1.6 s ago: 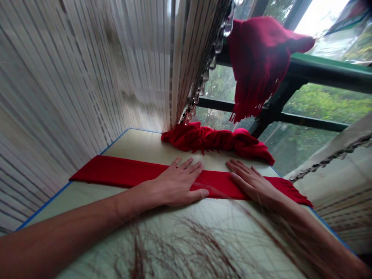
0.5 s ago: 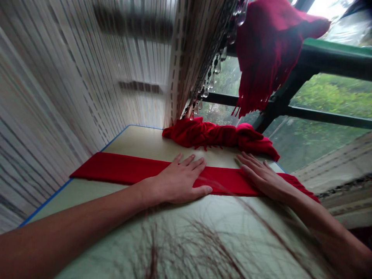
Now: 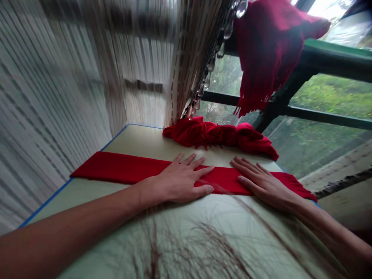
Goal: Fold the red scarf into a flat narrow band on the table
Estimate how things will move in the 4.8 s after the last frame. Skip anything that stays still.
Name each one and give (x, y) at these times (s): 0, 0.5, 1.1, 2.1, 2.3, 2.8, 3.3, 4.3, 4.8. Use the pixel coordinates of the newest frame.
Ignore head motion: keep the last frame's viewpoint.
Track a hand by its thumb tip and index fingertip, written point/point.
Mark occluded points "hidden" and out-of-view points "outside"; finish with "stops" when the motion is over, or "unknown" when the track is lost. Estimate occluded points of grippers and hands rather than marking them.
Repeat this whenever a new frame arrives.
red fringed scarf folded into a band: (193, 176) (189, 174) (192, 177) (180, 170) (182, 171) (177, 174) (186, 177) (193, 177) (199, 175)
left hand: (215, 190)/(214, 168) (215, 190)/(212, 166) (215, 189)/(212, 167) (200, 182)/(201, 161) (200, 181)/(202, 161) (208, 189)/(213, 166) (188, 155)/(190, 149) (131, 156)/(131, 142) (193, 174)/(193, 159)
right hand: (240, 178)/(232, 162) (220, 180)/(215, 161) (265, 182)/(258, 165) (232, 177)/(226, 161) (272, 174)/(267, 164) (272, 176)/(264, 163) (204, 168)/(198, 157) (204, 173)/(198, 159) (214, 170)/(208, 158)

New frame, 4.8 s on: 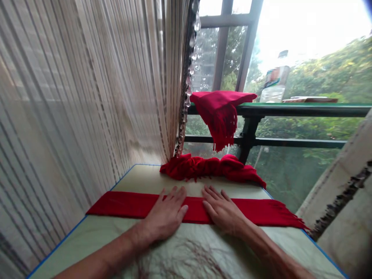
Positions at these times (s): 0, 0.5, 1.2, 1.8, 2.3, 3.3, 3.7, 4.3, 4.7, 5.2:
red fringed scarf folded into a band: (193, 209) (190, 208) (185, 209) (185, 209) (185, 209) (185, 209) (185, 209) (186, 209) (182, 209) (179, 208)
left hand: (183, 208)/(186, 192) (147, 181)/(149, 177) (183, 180)/(180, 192) (184, 192)/(185, 193) (183, 195)/(191, 187) (189, 204)/(193, 193) (193, 211)/(192, 193) (193, 212)/(193, 195) (187, 207)/(188, 192) (191, 216)/(192, 197)
right hand: (203, 202)/(200, 191) (203, 203)/(200, 191) (202, 192)/(218, 206) (210, 191)/(208, 191) (213, 192)/(207, 189) (201, 206)/(196, 190) (203, 207)/(205, 191) (200, 210)/(199, 193) (199, 210)/(199, 192) (202, 215)/(201, 193)

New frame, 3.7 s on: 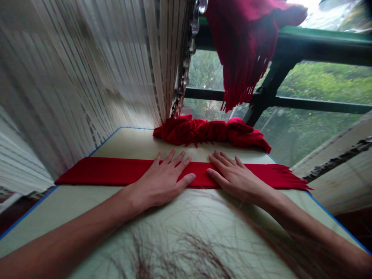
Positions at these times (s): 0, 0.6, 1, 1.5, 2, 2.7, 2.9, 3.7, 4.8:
red fringed scarf folded into a band: (183, 174) (184, 174) (179, 175) (177, 174) (175, 174) (177, 175) stops
left hand: (193, 176)/(191, 159) (193, 178)/(192, 161) (186, 173)/(186, 157) (190, 181)/(191, 162) (193, 186)/(197, 184) (196, 189)/(199, 188) (196, 187)/(199, 188) (190, 175)/(194, 160) (184, 181)/(196, 171)
right hand: (204, 172)/(205, 156) (202, 176)/(199, 158) (200, 175)/(199, 157) (203, 180)/(201, 158) (206, 181)/(204, 179) (208, 188)/(209, 189) (208, 191)/(207, 190) (201, 184)/(195, 158) (196, 173)/(205, 176)

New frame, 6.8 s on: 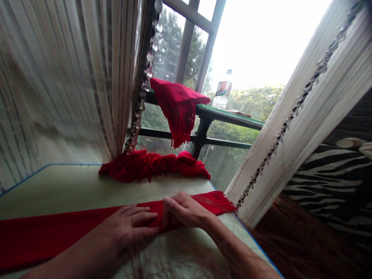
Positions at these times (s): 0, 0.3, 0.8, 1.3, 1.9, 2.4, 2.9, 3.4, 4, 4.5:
red fringed scarf folded into a band: (129, 222) (129, 223) (129, 223) (132, 222) (128, 223) (119, 226) (122, 226) (122, 226) (125, 224) (126, 224)
right hand: (162, 199)/(167, 228) (167, 193)/(171, 227) (169, 194)/(173, 227) (171, 194)/(176, 217) (178, 197)/(182, 218) (184, 195)/(180, 215) (183, 204)/(189, 224) (184, 207)/(187, 222) (193, 201)/(199, 213) (195, 195)/(200, 206)

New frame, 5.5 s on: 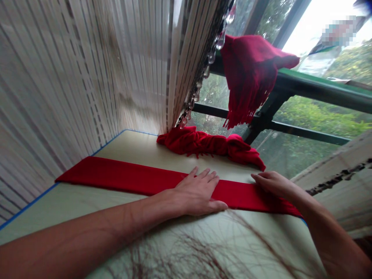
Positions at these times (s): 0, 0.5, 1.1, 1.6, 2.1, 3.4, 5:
right hand: (249, 177)/(261, 187) (251, 177)/(261, 187) (241, 175)/(251, 186) (245, 178)/(256, 188) (244, 178)/(248, 182) (245, 190)/(251, 203) (237, 178)/(240, 181)

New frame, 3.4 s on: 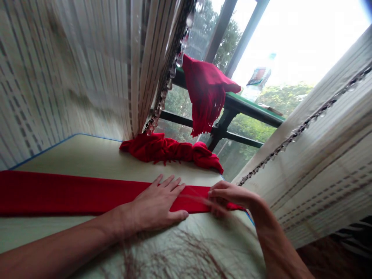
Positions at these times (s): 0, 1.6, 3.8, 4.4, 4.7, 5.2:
red fringed scarf folded into a band: (138, 198) (138, 198) (136, 196) (139, 197) (146, 198) (144, 200)
right hand: (204, 195)/(209, 206) (200, 183)/(204, 186) (199, 184)/(201, 183) (197, 177)/(200, 182) (177, 188)/(187, 198) (176, 193)/(188, 203)

